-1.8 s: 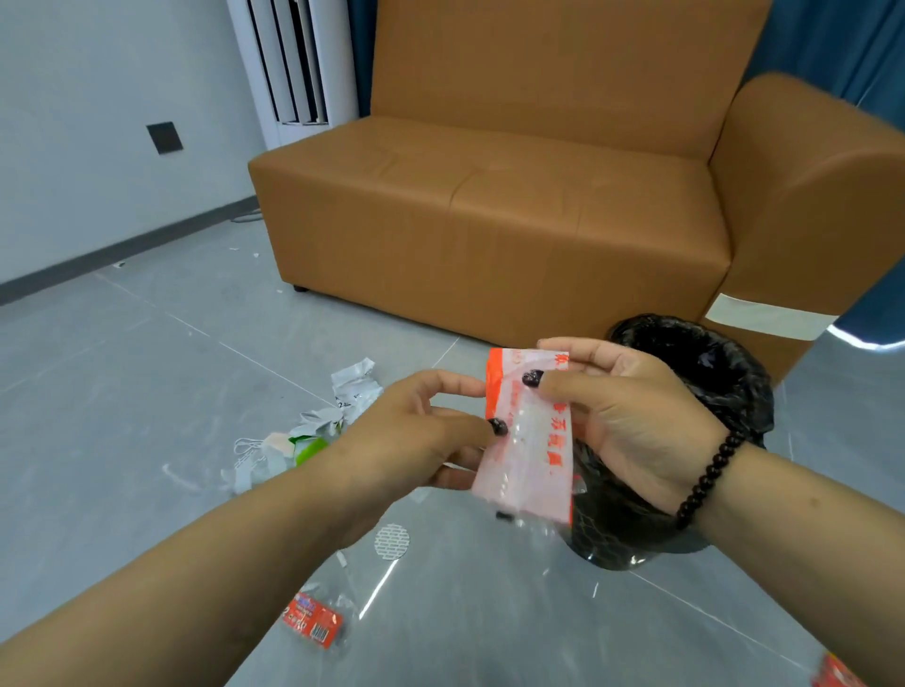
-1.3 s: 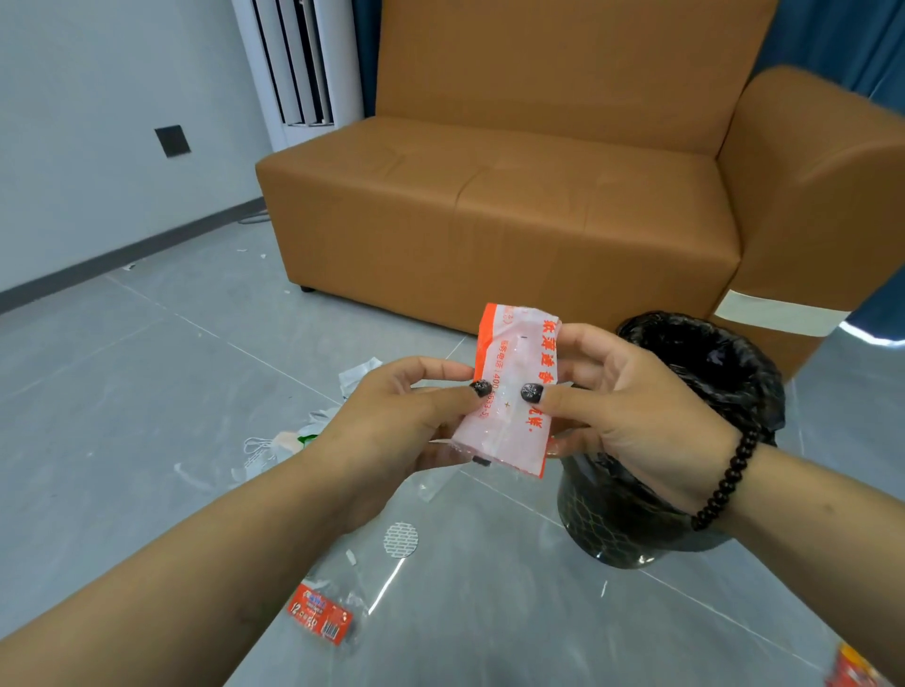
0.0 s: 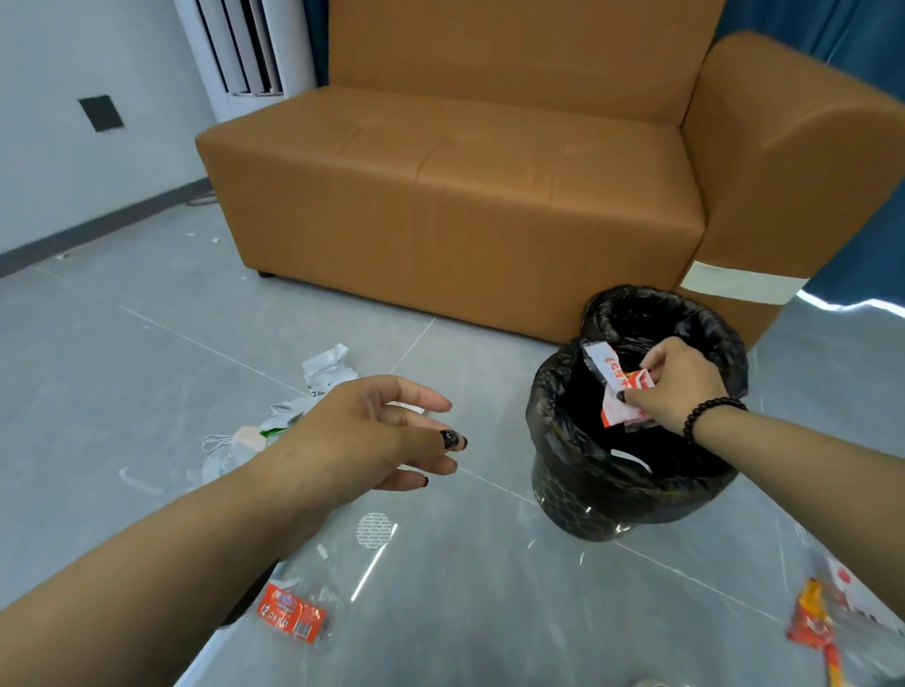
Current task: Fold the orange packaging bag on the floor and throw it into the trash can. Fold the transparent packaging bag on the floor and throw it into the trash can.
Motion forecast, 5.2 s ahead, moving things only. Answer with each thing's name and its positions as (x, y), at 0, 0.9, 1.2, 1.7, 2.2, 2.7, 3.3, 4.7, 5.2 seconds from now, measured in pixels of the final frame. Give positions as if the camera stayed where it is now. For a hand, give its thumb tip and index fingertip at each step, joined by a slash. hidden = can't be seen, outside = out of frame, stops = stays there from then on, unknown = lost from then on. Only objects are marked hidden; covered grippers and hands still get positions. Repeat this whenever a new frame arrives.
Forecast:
clear packaging bag with red label: (297, 606) (297, 606) (297, 606) (287, 605) (336, 502) (402, 433) (492, 464) (531, 493) (496, 498)
left hand: (453, 439)/(454, 411) (394, 454)/(403, 440) (340, 526)/(339, 491) (227, 519)/(238, 477) (244, 512)/(250, 467) (346, 386)/(345, 416) (487, 445)/(507, 416) (473, 389)/(478, 378) (453, 388)/(460, 377)
right hand: (624, 392)/(647, 371) (483, 386)/(483, 409) (364, 546)/(369, 556) (303, 620)/(312, 576) (368, 510)/(362, 510) (477, 404)/(476, 430) (546, 438)/(533, 445) (527, 346)/(507, 369) (520, 371)/(470, 364)

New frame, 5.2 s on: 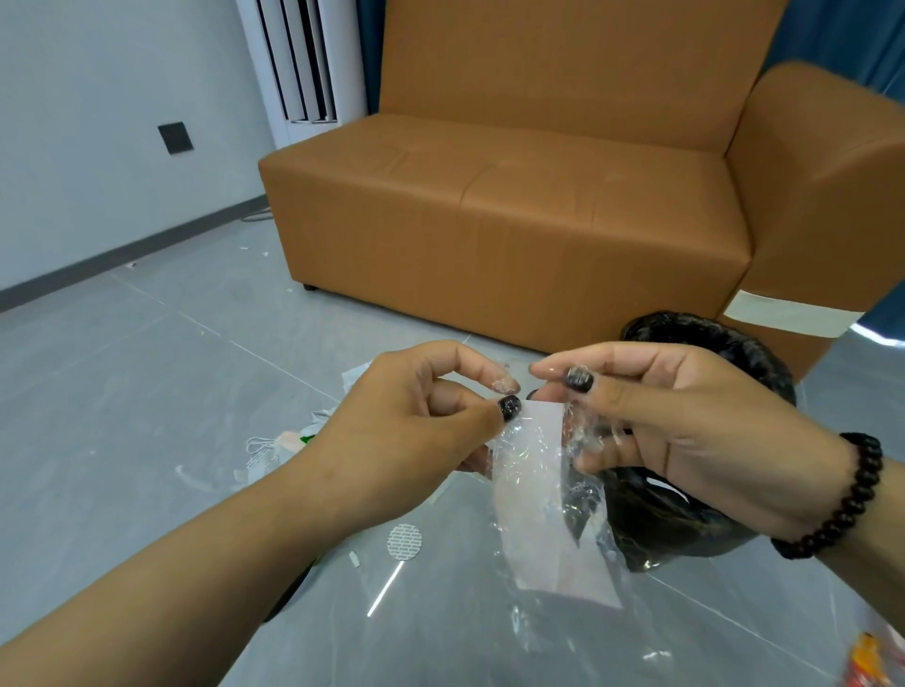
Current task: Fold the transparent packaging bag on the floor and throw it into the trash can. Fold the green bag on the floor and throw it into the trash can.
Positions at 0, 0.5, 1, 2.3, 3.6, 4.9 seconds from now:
clear packaging bag with red label: (556, 510) (581, 506) (619, 517) (566, 433) (654, 406) hidden
left hand: (509, 406)/(517, 396) (508, 402)/(510, 400) (527, 394)/(531, 404) (528, 370)/(549, 408) (501, 450)/(500, 420) (380, 421)/(382, 422)
right hand: (580, 393)/(529, 385) (576, 425)/(540, 385) (566, 418)/(561, 400) (558, 399)/(544, 368) (657, 407)/(662, 392) (461, 472)/(459, 477)

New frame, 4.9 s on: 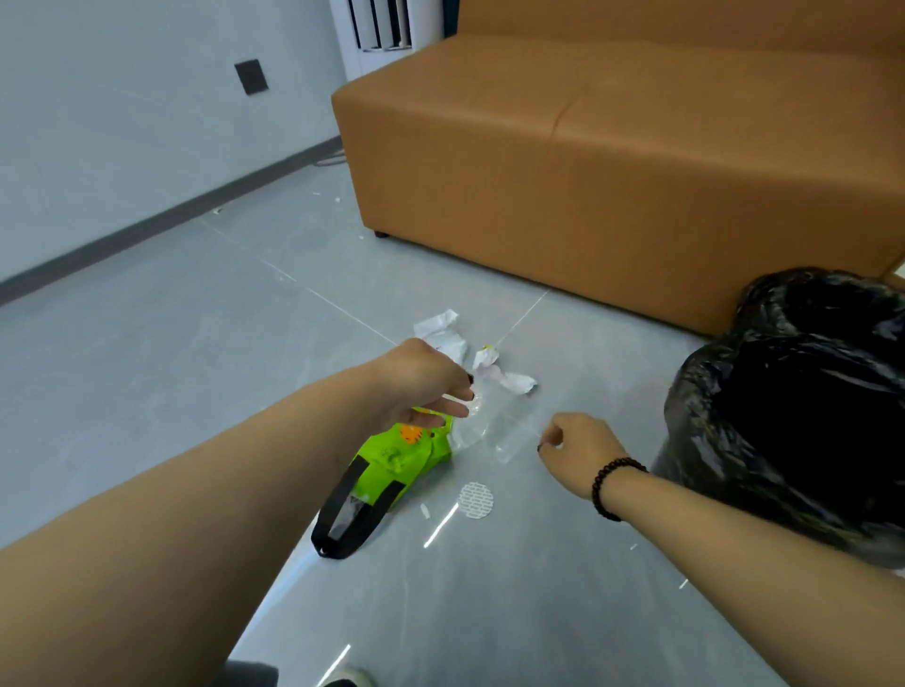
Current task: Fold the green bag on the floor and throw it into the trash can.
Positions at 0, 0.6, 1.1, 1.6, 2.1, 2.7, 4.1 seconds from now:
green bag with black handles: (393, 465) (405, 444) (447, 434) (545, 376) (695, 353) (796, 453) (800, 582)
left hand: (466, 382)/(468, 383) (386, 449)/(353, 428) (430, 432)/(416, 431) (511, 362)/(508, 349) (626, 395)/(617, 392) (654, 384)/(634, 249) (711, 350)/(663, 367)
right hand: (547, 442)/(545, 447) (527, 481)/(519, 486) (538, 468)/(534, 478) (625, 341)/(653, 356) (741, 334)/(734, 316) outside/(900, 272) (851, 354)/(847, 347)

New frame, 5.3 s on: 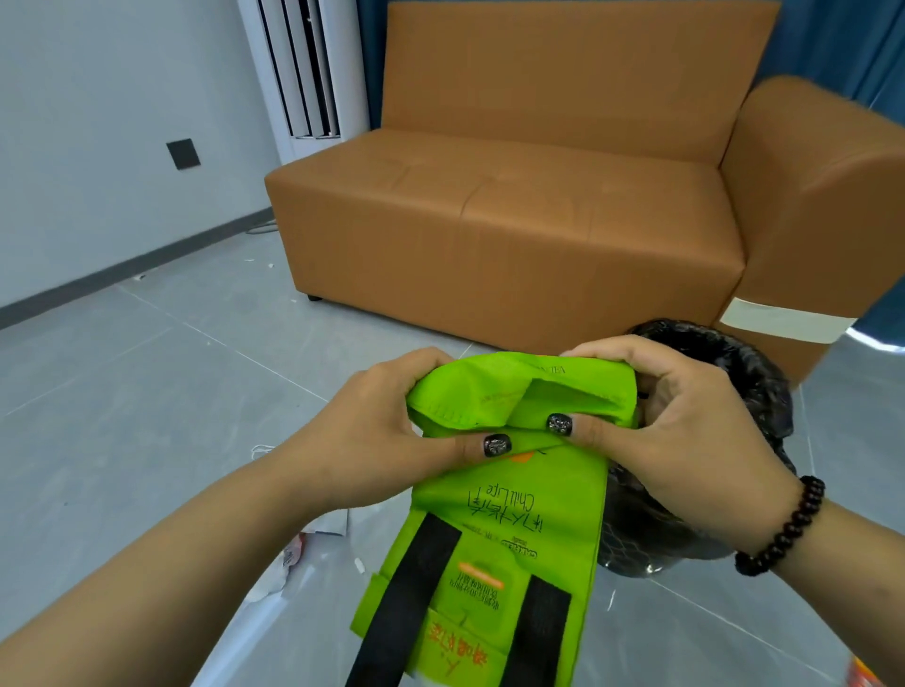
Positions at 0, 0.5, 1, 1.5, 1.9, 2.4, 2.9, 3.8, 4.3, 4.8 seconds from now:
green bag with black handles: (506, 496) (495, 494) (527, 491) (504, 454) (506, 446) (531, 441) (535, 425) (533, 403) (541, 408) (570, 419)
left hand: (517, 436)/(486, 392) (474, 416)/(460, 397) (518, 447)/(510, 467) (479, 379)/(492, 391) (476, 377)/(473, 366) (513, 382)/(521, 403) (505, 404)/(500, 381) (491, 373)/(524, 383) (488, 402)/(512, 411) (550, 451)/(558, 408)
right hand: (560, 427)/(553, 368) (583, 413)/(552, 362) (590, 380)/(584, 343) (563, 435)/(538, 382) (563, 443)/(541, 373) (575, 394)/(570, 382) (560, 420)/(567, 367) (569, 410)/(576, 361) (572, 416)/(574, 368) (588, 458)/(608, 361)

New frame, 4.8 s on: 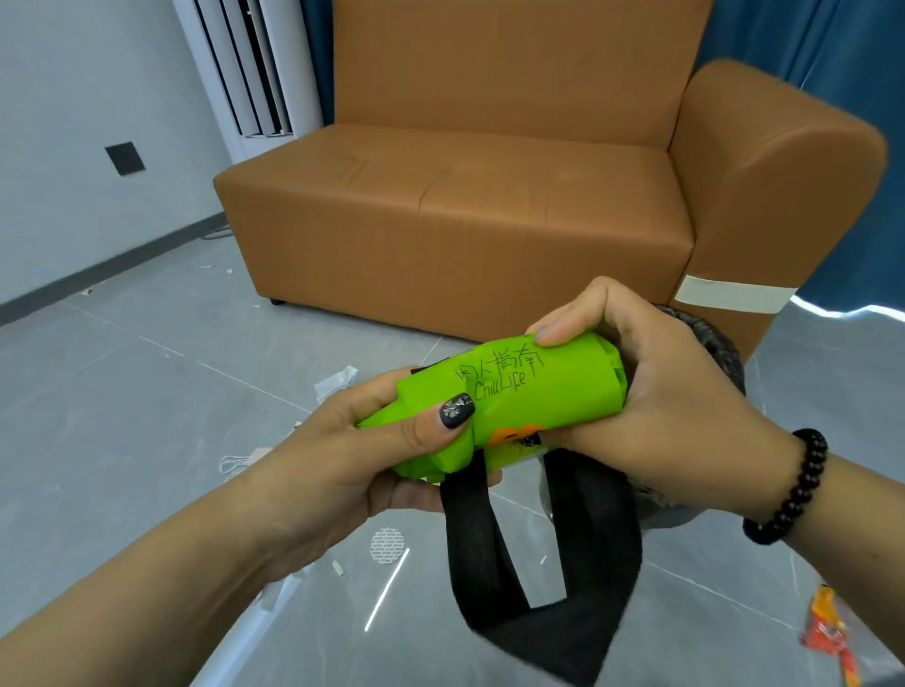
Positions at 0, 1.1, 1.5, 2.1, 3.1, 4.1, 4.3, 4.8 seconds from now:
green bag with black handles: (502, 401) (492, 371) (479, 362) (484, 397) (605, 375) (641, 461) (639, 449) (639, 449)
left hand: (471, 433)/(495, 391) (424, 357)/(458, 370) (425, 364)/(425, 357) (448, 426)/(440, 348) (457, 481)/(462, 401) (433, 470)/(443, 427) (423, 475)/(428, 437) (360, 518)/(348, 489)
right hand: (525, 438)/(538, 341) (496, 398)/(496, 337) (488, 366)/(508, 327) (547, 324)/(487, 372) (620, 366)/(630, 323) (623, 419)/(628, 387) (594, 397)/(594, 383) (464, 508)/(466, 506)

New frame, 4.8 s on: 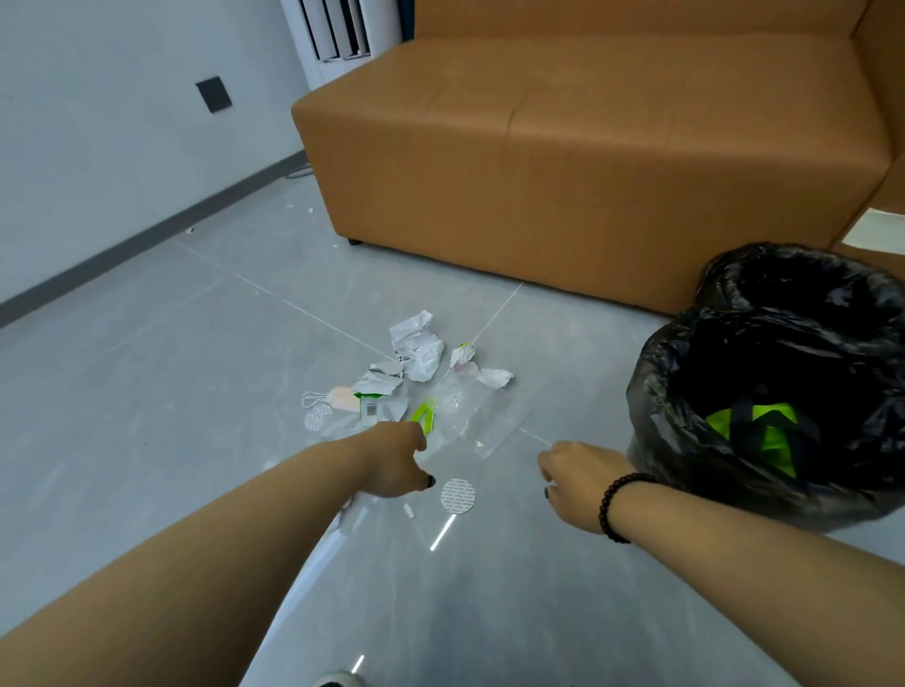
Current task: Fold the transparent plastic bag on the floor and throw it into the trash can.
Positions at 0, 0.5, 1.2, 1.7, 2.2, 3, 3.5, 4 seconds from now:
clear zip bag: (470, 411) (470, 411) (467, 416) (463, 428) (460, 432) (457, 456) (487, 470) (485, 475)
clear plastic bag: (443, 419) (443, 419) (448, 414) (445, 425) (444, 429) (445, 450) (476, 476) (459, 483)
thin green strip: (423, 416) (423, 416) (423, 416) (423, 416) (423, 416) (438, 421) (484, 428) hidden
left hand: (433, 475)/(421, 442) (463, 485)/(461, 483) (448, 429)/(441, 430) (440, 445)/(432, 450) (435, 451)/(390, 458) (421, 463)/(419, 469) (446, 444)/(435, 433) (454, 387)/(447, 399)
right hand: (547, 477)/(549, 474) (530, 485)/(531, 488) (558, 502)/(558, 512) (546, 517)/(546, 526) (548, 523)/(549, 532) (545, 527)/(546, 534) (557, 482)/(560, 482) (581, 430)/(618, 443)

